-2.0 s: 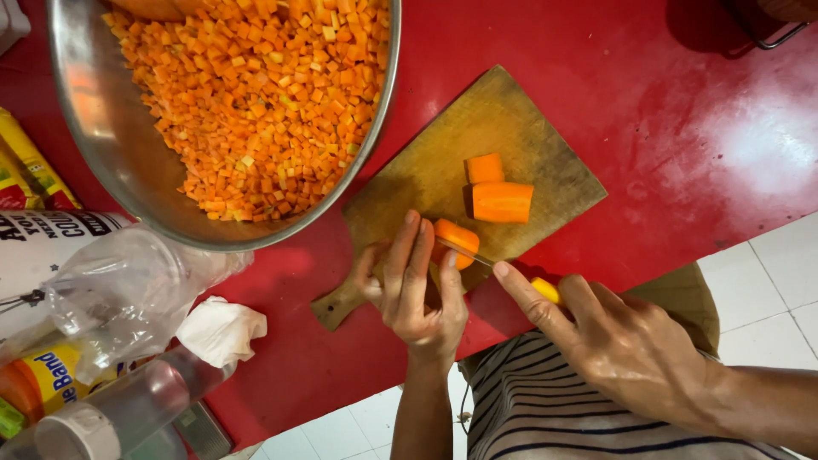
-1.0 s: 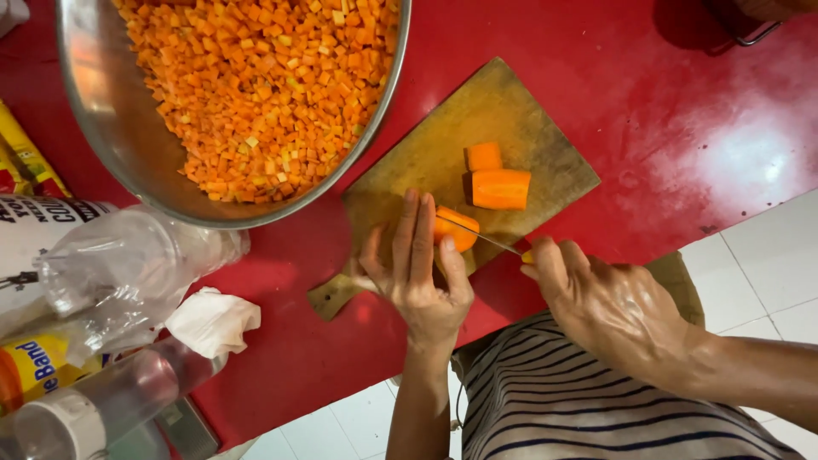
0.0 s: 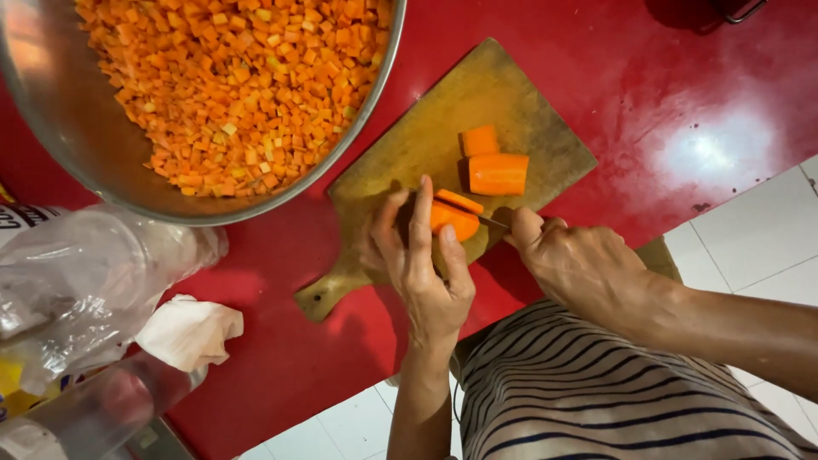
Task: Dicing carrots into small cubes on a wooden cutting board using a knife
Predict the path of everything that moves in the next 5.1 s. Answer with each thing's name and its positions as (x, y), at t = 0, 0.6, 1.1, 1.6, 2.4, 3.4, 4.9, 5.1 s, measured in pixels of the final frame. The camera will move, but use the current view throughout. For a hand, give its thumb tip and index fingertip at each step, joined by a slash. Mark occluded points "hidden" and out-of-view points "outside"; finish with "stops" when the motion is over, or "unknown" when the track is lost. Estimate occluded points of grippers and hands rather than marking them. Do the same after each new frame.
yellow-handled knife: (491, 222) (481, 218) (494, 248) (490, 249) (487, 245) (493, 235) (486, 250) (485, 248)
left hand: (446, 228)/(422, 187) (484, 234)/(437, 207) (456, 238)/(434, 233) (454, 235)/(435, 228) (458, 234)/(414, 214) (456, 231)/(415, 178) (450, 239)/(429, 230) (452, 239)/(425, 228)
right hand: (553, 233)/(543, 236) (531, 244)/(533, 241) (528, 280)/(562, 273) (527, 279)/(554, 270) (529, 266)/(559, 280) (516, 252)/(535, 240) (519, 277)/(552, 279) (520, 272)/(550, 278)

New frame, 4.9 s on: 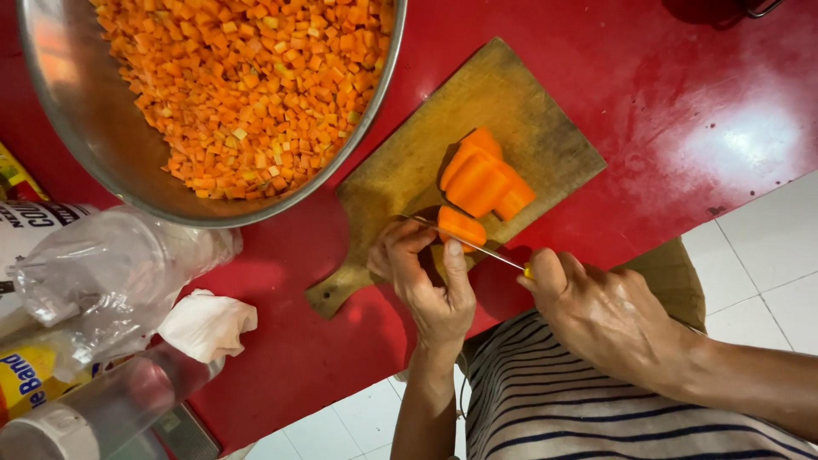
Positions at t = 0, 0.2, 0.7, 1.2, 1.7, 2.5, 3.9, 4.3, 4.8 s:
yellow-handled knife: (492, 253) (491, 252) (493, 253) (495, 250) (496, 236) (493, 255) stops
left hand: (452, 245)/(433, 235) (454, 246)/(429, 233) (459, 244)/(430, 203) (460, 243)/(398, 214) (460, 243)/(393, 201) (449, 251)/(434, 242) (450, 249)/(434, 241) (452, 252)/(424, 210) (459, 247)/(420, 204)
right hand: (524, 281)/(558, 284) (526, 276)/(556, 283) (528, 272)/(559, 282) (526, 269)/(560, 279) (530, 261)/(542, 242) (525, 286)/(558, 286) (521, 282)/(554, 278) (522, 280)/(556, 278) (516, 270)/(553, 275)

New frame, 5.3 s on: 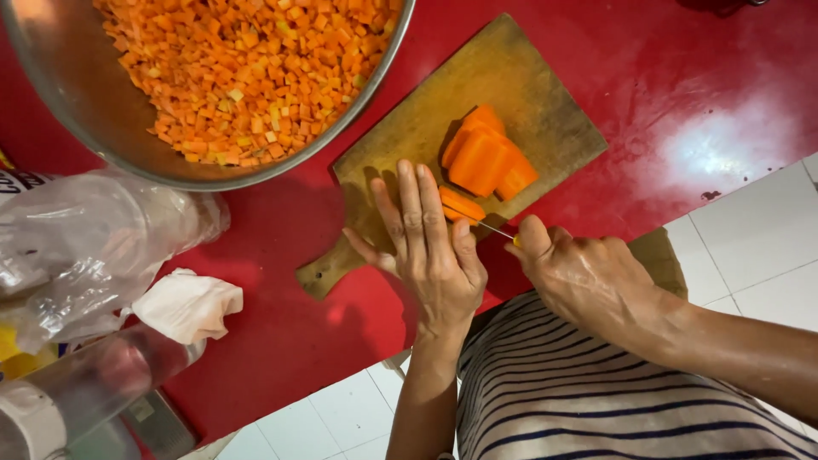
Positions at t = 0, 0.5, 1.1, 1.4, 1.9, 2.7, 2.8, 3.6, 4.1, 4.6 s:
yellow-handled knife: (489, 227) (485, 212) (497, 225) (491, 235) (491, 232) (493, 234) (494, 232) (487, 230) (481, 225) (489, 208)
thick carrot chunk: (460, 208) (461, 212) (458, 217) (455, 215) (456, 214) (462, 218) (464, 216) (461, 219) (450, 245) (443, 227)
flat carrot slice: hidden hidden hidden hidden hidden hidden hidden (467, 205) (468, 200) (479, 190)
left hand: (464, 222)/(423, 170) (463, 225)/(403, 174) (458, 233)/(438, 213) (453, 232)/(434, 223) (455, 237)/(421, 214) (459, 232)/(438, 200) (461, 231)/(439, 197) (467, 225)/(439, 189) (457, 241)/(434, 233) (458, 246)/(429, 223)
right hand: (509, 254)/(545, 246) (499, 245)/(519, 206) (526, 257)/(558, 260) (521, 265)/(554, 261) (519, 270)/(556, 264) (517, 267)/(558, 264) (516, 264)/(555, 260) (510, 252)/(532, 245) (512, 246)/(525, 229) (530, 249)/(529, 221)

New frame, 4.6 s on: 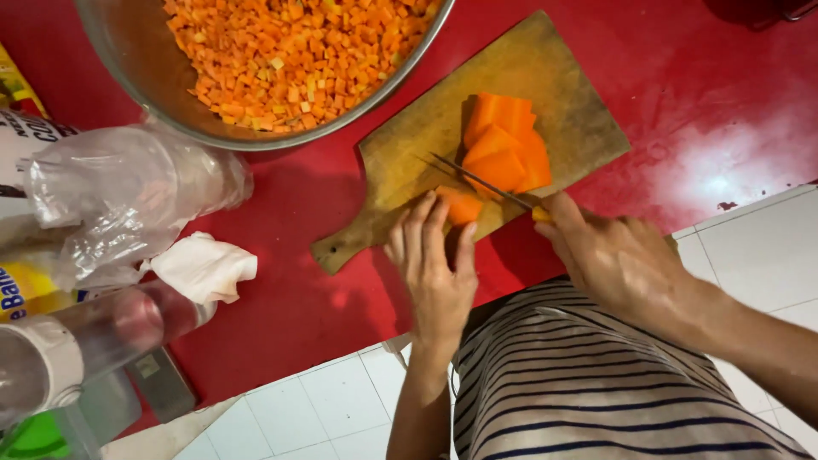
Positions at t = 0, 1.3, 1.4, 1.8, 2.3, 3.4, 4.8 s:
yellow-handled knife: (505, 194) (496, 208) (498, 200) (497, 223) (484, 215) (491, 226) (492, 225)
left hand: (473, 225)/(446, 201) (473, 217)/(438, 176) (472, 217)/(437, 178) (473, 213)/(444, 183) (470, 211)/(440, 179) (465, 216)/(433, 184) (463, 212)/(429, 181)
right hand: (541, 238)/(544, 210) (576, 247)/(502, 204) (575, 243)/(504, 200) (573, 266)/(504, 222) (568, 250)/(490, 220) (573, 273)/(499, 231) (569, 256)/(494, 228)

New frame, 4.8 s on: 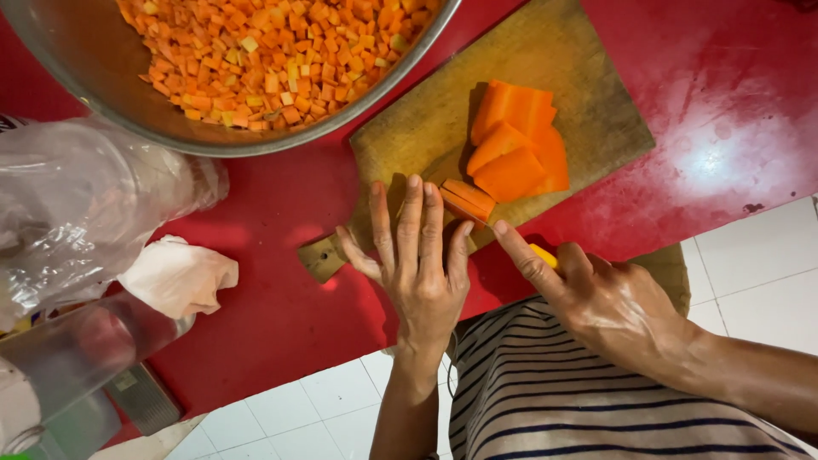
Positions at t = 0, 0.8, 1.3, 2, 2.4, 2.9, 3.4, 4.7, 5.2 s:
yellow-handled knife: (498, 230) (502, 196) (504, 190) (499, 222) (495, 219) (481, 199) (490, 221) (470, 195) (473, 213)
long carrot piece: (552, 164) (552, 164) (570, 163) stops
short carrot piece: (537, 109) (537, 109) (544, 88) stops
flat carrot slice: (510, 174) (510, 174) (539, 162) stops
left hand: (470, 221)/(432, 186) (463, 235)/(466, 199) (482, 225)/(459, 205) (463, 222)/(465, 216) (455, 236)/(465, 196) (459, 220)/(460, 201) (456, 225)/(457, 220) (458, 218)/(446, 201) (446, 220)/(445, 221)
right hand: (580, 263)/(503, 236) (566, 248)/(525, 193) (583, 252)/(527, 195) (588, 281)/(519, 230) (592, 276)/(519, 230) (562, 250)/(498, 208) (582, 279)/(512, 233) (540, 238)/(483, 194) (572, 266)/(493, 221)

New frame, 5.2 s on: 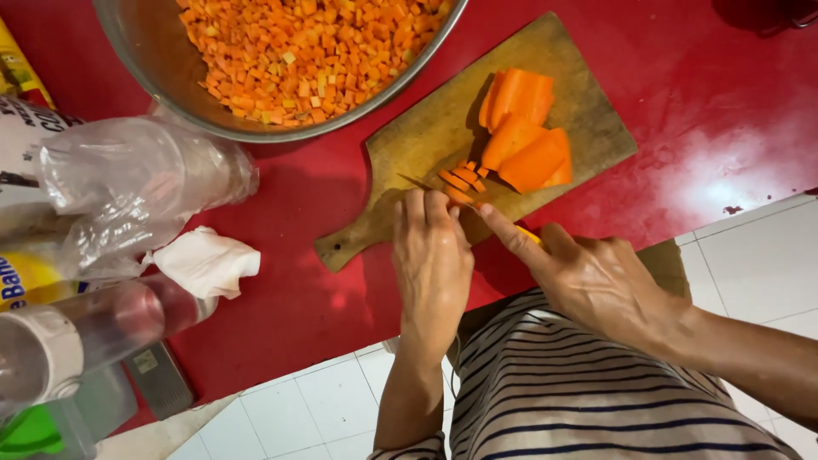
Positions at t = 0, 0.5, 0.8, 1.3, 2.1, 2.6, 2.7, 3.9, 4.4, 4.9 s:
yellow-handled knife: (473, 210) (465, 198) (468, 213) (462, 197) (468, 202) (483, 242) (487, 239) (490, 190) (508, 191) (519, 204)
thick carrot chunk: (458, 195) (447, 203) (453, 203) (446, 206) (462, 191) hidden hidden (484, 145) (484, 145) hidden
flat carrot slice: (533, 162) (533, 162) (533, 162) (533, 162) (533, 162) (541, 157) (541, 156) (447, 208) (457, 200) hidden
left hand: (448, 213)/(447, 213) (448, 218)/(447, 208) (447, 219)/(447, 213) (445, 223)/(436, 207) (439, 205)/(440, 191) (532, 180)/(540, 119) (533, 177)/(550, 128) (441, 197)/(427, 184) (523, 204)/(519, 173) (533, 224)/(485, 151)
right hand: (564, 260)/(490, 214) (530, 247)/(478, 194) (559, 263)/(486, 220) (534, 239)/(477, 195) (539, 250)/(489, 200) (520, 271)/(490, 251) (524, 268)/(500, 255) (540, 223)/(510, 170) (536, 218)/(546, 165) (543, 239)/(547, 189)

